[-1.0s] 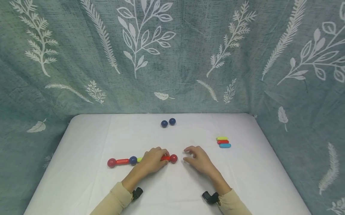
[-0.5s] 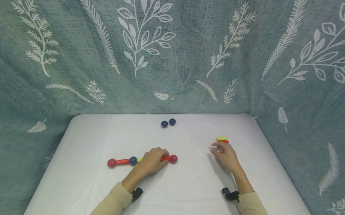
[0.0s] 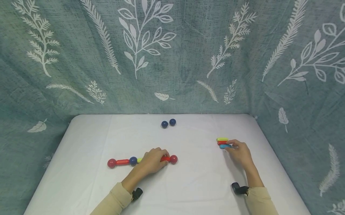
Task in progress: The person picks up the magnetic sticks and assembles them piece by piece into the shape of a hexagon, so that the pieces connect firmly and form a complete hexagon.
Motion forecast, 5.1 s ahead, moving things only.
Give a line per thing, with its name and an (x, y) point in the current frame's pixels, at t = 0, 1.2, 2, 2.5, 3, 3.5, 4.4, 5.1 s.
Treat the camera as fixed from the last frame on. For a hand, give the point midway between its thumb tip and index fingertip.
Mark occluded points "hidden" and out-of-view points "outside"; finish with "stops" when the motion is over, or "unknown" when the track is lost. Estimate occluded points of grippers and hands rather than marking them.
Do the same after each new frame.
chain of magnetic sticks and balls: (140, 160) (141, 160) (140, 160) (140, 160) (137, 161) (133, 162) stops
light blue magnetic stick: (225, 146) (216, 150) (190, 159) (184, 160) (178, 158) (174, 157) stops
right hand: (228, 144) (219, 149) (194, 157) (187, 159) (182, 156) (177, 155) (178, 121) (178, 121)

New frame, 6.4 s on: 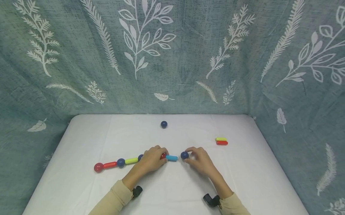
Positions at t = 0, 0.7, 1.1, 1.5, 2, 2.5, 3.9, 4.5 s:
chain of magnetic sticks and balls: (134, 160) (138, 159) (138, 159) (150, 158) (141, 157) (139, 151) (131, 154) (131, 161)
light blue magnetic stick: (172, 158) (172, 158) (172, 158) (171, 157) (170, 152) (167, 146) (158, 144) (152, 146)
dark blue magnetic ball: (184, 155) (182, 159) (182, 159) (181, 158) (180, 152) (177, 145) (167, 144) (162, 145)
left hand: (172, 156) (172, 156) (172, 155) (160, 154) (136, 159) (134, 158) (136, 164) (138, 173)
right hand: (188, 154) (185, 157) (185, 157) (184, 157) (182, 151) (179, 145) (170, 142) (165, 143)

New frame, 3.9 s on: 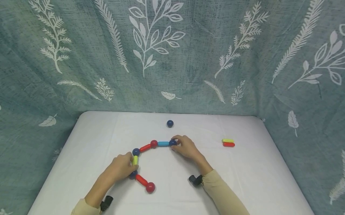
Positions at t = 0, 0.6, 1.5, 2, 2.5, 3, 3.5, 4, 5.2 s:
chain of magnetic sticks and balls: (136, 152) (136, 159) (136, 168) stops
light blue magnetic stick: (164, 143) (158, 145) stops
red magnetic stick: (229, 145) (229, 145) (229, 145) (229, 145) (229, 145) (229, 145) (229, 146) (219, 146) (183, 147)
left hand: (141, 162) (144, 171) (163, 143) stops
right hand: (176, 142) (170, 143) (180, 143) (201, 144) (222, 143) (232, 143) (233, 146) (223, 145) (187, 147)

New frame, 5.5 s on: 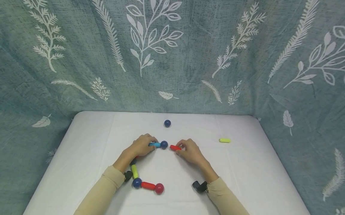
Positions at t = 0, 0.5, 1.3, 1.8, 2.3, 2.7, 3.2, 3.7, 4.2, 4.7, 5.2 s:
chain of magnetic sticks and balls: (134, 168) (134, 168) (137, 173) (137, 179) stops
red magnetic stick: (176, 148) (171, 149) (170, 148) (168, 148) (168, 149) (168, 149) (168, 149) (168, 149) (168, 149) (167, 150) (167, 152)
dark blue magnetic ball: (168, 124) (168, 124) (168, 124) (168, 124) (168, 124) (168, 123) (169, 125) (175, 137) (177, 157) (174, 158) (172, 159)
left hand: (161, 144) (161, 144) (168, 142) (169, 145) (169, 145) (169, 145) (169, 145) (169, 145) (169, 145) (168, 146) (170, 149)
right hand: (180, 147) (176, 149) (174, 148) (172, 148) (176, 127) (172, 122) (174, 124) (180, 137) (181, 154) (179, 157) (177, 158)

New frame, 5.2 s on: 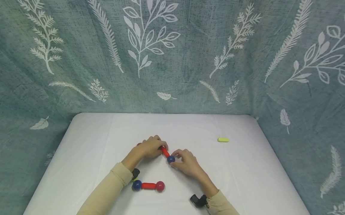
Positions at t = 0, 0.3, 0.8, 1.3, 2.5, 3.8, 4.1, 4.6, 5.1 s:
chain of magnetic sticks and balls: (136, 182) (136, 182) (136, 182) (136, 182) (136, 182) (136, 182) (136, 182) (136, 183) (129, 165)
yellow-green magnetic stick: (223, 140) (223, 140) (223, 140) (222, 140) (220, 142) (181, 167) (176, 169) (175, 170) (173, 172)
left hand: (168, 150) (169, 151) (169, 151) (169, 152) (169, 151) (169, 151) (169, 151) (169, 149) (160, 185)
right hand: (175, 158) (178, 157) (204, 148) (225, 140) (223, 141) (185, 167) (180, 169) (179, 168) (177, 169)

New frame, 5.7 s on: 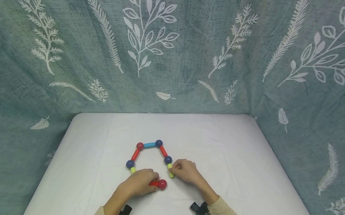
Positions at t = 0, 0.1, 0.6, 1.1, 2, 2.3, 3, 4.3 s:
chain of magnetic sticks and balls: (130, 164) (130, 164) (133, 165) (134, 166) (135, 165) (137, 161) (153, 146) (154, 142)
light blue magnetic stick: (150, 145) (150, 145) (150, 145) (152, 145) (151, 145) (154, 142) (171, 131) (171, 129)
dark blue magnetic ball: (159, 143) (159, 143) (160, 142) (160, 142) (160, 142) (163, 141) (179, 131) (179, 129)
red magnetic stick: (163, 152) (163, 151) (163, 151) (164, 151) (164, 151) (166, 149) (181, 138) (184, 135)
dark blue magnetic ball: (168, 160) (168, 160) (167, 159) (167, 160) (167, 159) (169, 157) (183, 146) (188, 142)
yellow-green magnetic stick: (171, 171) (170, 170) (169, 170) (168, 171) (168, 170) (170, 168) (183, 156) (186, 151)
left hand: (163, 183) (164, 183) (168, 182) (170, 182) (142, 160) (145, 158) (160, 142) (161, 139)
right hand: (175, 168) (175, 167) (173, 167) (173, 167) (172, 157) (174, 155) (187, 145) (192, 140)

